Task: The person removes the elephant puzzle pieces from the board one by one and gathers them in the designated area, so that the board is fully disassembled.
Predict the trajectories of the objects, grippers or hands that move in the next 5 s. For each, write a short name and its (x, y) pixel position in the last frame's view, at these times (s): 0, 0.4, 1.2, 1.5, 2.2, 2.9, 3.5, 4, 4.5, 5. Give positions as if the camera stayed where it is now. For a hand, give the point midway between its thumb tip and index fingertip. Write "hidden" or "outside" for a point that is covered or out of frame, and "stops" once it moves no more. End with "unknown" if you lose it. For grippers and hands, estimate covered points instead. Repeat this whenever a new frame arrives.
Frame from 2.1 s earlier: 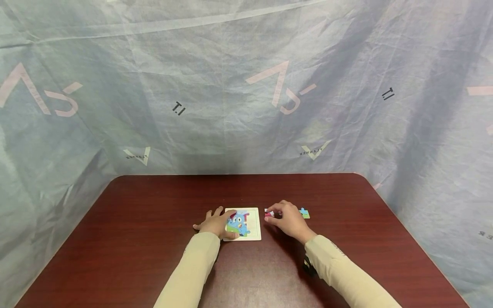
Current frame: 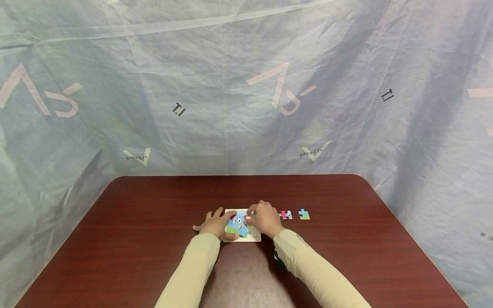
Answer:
pale blue and pink puzzle piece: (242, 215) (242, 214) (243, 214) (245, 213) (248, 216) (247, 218) (250, 217) (259, 217) (269, 221) (272, 226)
right hand: (249, 220) (249, 220) (251, 218) (254, 218) (253, 220) (252, 221) (255, 218) (265, 219) (273, 223) (277, 229)

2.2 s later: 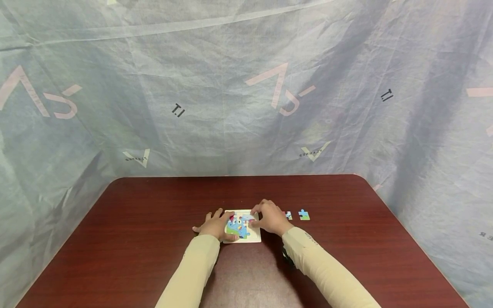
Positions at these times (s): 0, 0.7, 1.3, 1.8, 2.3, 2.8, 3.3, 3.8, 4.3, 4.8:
pale blue and pink puzzle piece: (247, 216) (247, 218) (250, 217) (259, 218) (268, 221) (272, 227) stops
right hand: (253, 221) (251, 222) (255, 219) (265, 219) (273, 224) (277, 229) stops

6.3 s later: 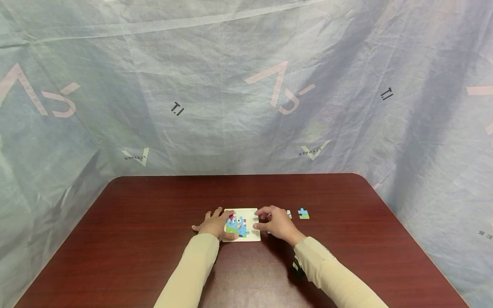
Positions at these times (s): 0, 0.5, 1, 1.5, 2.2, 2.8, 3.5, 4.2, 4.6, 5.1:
elephant eye puzzle piece: (240, 222) (240, 222) (240, 222) (240, 222) (241, 222) (243, 221) (242, 225) (243, 227) (244, 225) (251, 224)
right hand: (257, 222) (250, 222) (248, 224) (246, 226) (246, 225) (248, 225) (248, 229) (250, 230) (251, 227) (258, 226)

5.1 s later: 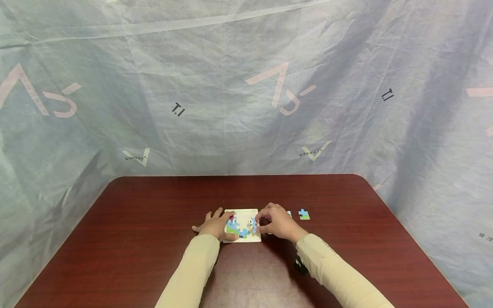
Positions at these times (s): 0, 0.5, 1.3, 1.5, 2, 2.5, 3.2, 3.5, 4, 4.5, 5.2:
elephant eye puzzle piece: (252, 225) (260, 223) (272, 222) (276, 223) (285, 224) (291, 227) stops
right hand: (259, 227) (266, 225) (278, 224) (281, 224) (290, 226) (296, 229) (296, 232) (295, 229) (287, 226) (277, 227) (264, 228)

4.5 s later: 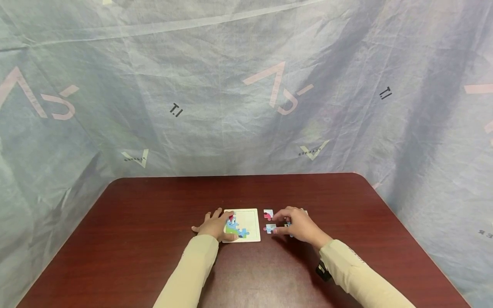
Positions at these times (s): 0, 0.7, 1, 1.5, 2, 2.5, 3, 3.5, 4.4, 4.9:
blue and green puzzle piece: (243, 233) (243, 233) (243, 233) (243, 233) (242, 233) (242, 232) (243, 230) (245, 229) (248, 226) (255, 225)
right hand: (276, 226) (263, 228) (255, 229) (248, 232) (247, 235) (247, 236) (249, 232) (251, 230) (253, 228) (261, 226)

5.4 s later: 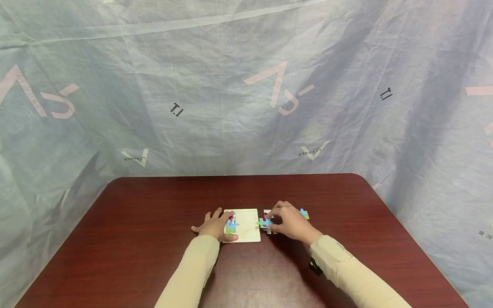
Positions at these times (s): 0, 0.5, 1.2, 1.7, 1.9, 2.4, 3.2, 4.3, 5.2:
blue and green puzzle piece: (265, 223) (274, 223) (289, 224) (297, 224) (301, 225) (306, 226) (307, 229) hidden (310, 229)
right hand: (269, 224) (280, 223) (295, 224) (304, 225) (307, 226) (312, 228) (312, 230) (291, 223) (265, 216)

